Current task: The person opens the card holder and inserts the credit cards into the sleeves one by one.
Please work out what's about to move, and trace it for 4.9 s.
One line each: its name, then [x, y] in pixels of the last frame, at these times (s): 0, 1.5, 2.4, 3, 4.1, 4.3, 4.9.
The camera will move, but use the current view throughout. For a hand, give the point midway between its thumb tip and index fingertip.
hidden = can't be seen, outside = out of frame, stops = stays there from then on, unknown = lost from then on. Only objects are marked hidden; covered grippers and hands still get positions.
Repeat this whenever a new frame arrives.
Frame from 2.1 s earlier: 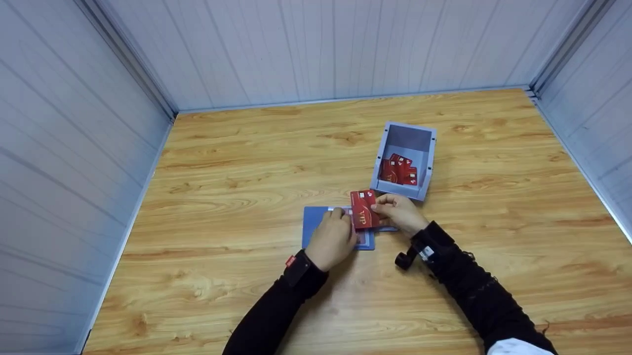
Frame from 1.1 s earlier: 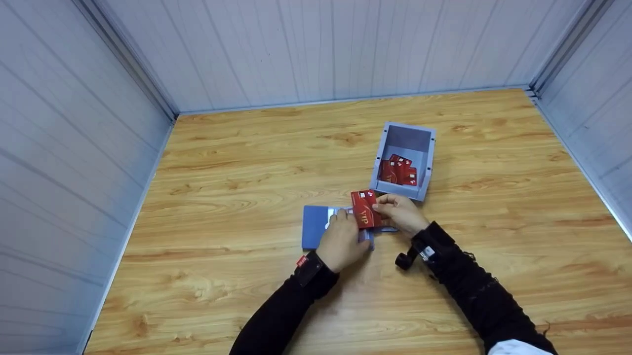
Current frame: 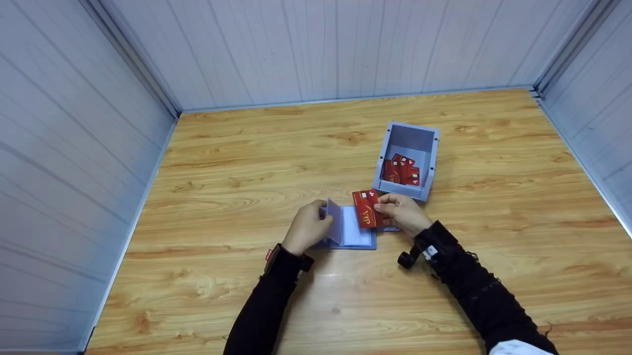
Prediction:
red VIP card: [367, 209] [352, 220] [346, 223] [340, 224] [331, 225] stops
left hand: [327, 208] [312, 219] [313, 218] [315, 218] [317, 218] stops
right hand: [371, 204] [357, 215] [351, 219] [347, 220] [339, 222] [339, 222] [343, 219]

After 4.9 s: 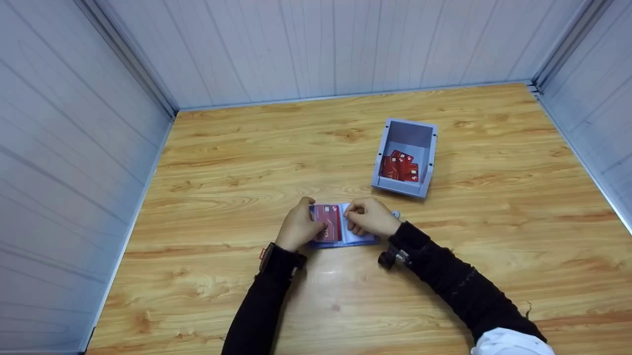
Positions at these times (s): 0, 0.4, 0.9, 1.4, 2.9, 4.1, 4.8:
left hand: [316, 210] [315, 213] [325, 219] [328, 221] stops
right hand: [342, 216] [347, 215] [353, 206] [379, 159] [390, 165] [391, 158] [398, 160]

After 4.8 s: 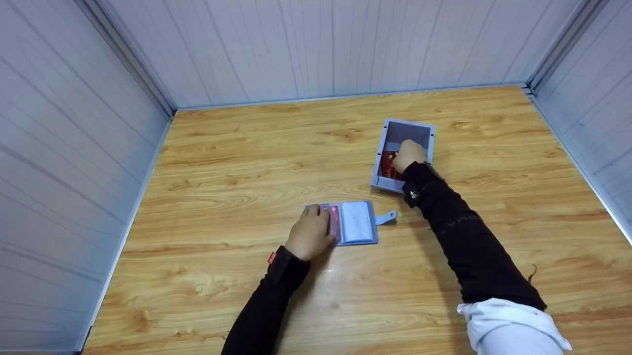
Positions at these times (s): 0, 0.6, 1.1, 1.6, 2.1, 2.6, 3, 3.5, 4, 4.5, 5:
red VIP card: [392, 161] [394, 153] [380, 149] [353, 193] [348, 209] [350, 211] [349, 211] [347, 213] [347, 214] [339, 206] [329, 216]
left hand: [327, 223] [327, 223] [328, 223] [328, 225] [329, 225] [329, 225] [330, 206] [332, 209] [333, 213] [325, 201] [315, 203]
right hand: [396, 160] [402, 137] [386, 139] [358, 185] [352, 200] [354, 204] [354, 204] [352, 205] [352, 206] [362, 205] [368, 210]

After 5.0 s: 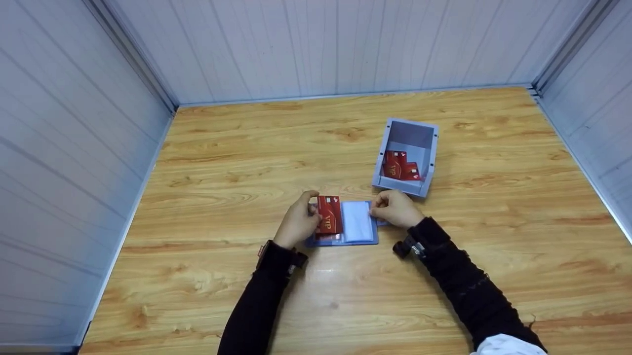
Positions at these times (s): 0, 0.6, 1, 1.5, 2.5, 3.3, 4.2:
red VIP card: [330, 215] [335, 221] [340, 222] [345, 223] [356, 221] stops
left hand: [316, 202] [322, 210] [326, 211] [331, 211] [340, 211] [338, 209] [332, 223]

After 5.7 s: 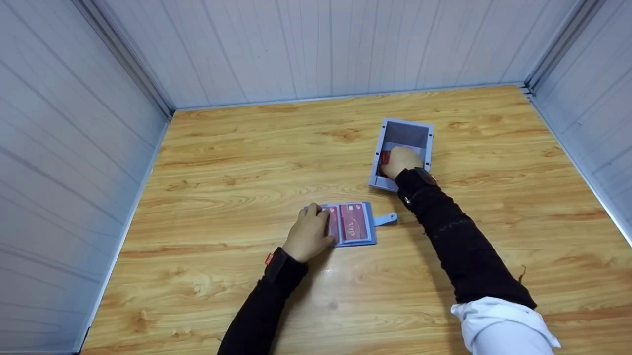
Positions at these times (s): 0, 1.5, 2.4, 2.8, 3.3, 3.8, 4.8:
red VIP card: [386, 160] [385, 162] [386, 162] [386, 162] [387, 162] [391, 152] [358, 191]
right hand: [385, 164] [385, 166] [386, 163] [387, 162] [393, 159] [400, 149] [364, 188]

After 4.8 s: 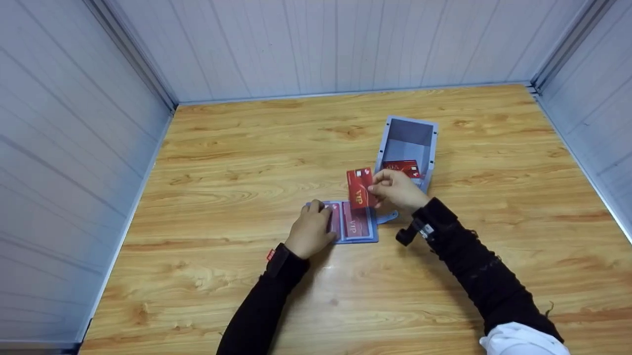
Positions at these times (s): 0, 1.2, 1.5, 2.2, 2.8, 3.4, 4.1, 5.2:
red VIP card: [355, 221] [355, 221] [355, 221] [355, 221] [358, 215] [345, 213] [331, 219] [329, 220]
red VIP card: [361, 188] [373, 201] [374, 201] [374, 203] [376, 201] [376, 200] [376, 201] [361, 203]
left hand: [331, 219] [334, 220] [351, 220] [363, 222] [361, 221] [345, 207] [321, 203] [313, 213]
right hand: [367, 186] [379, 199] [379, 199] [379, 200] [381, 197] [381, 198] [381, 198] [367, 200]

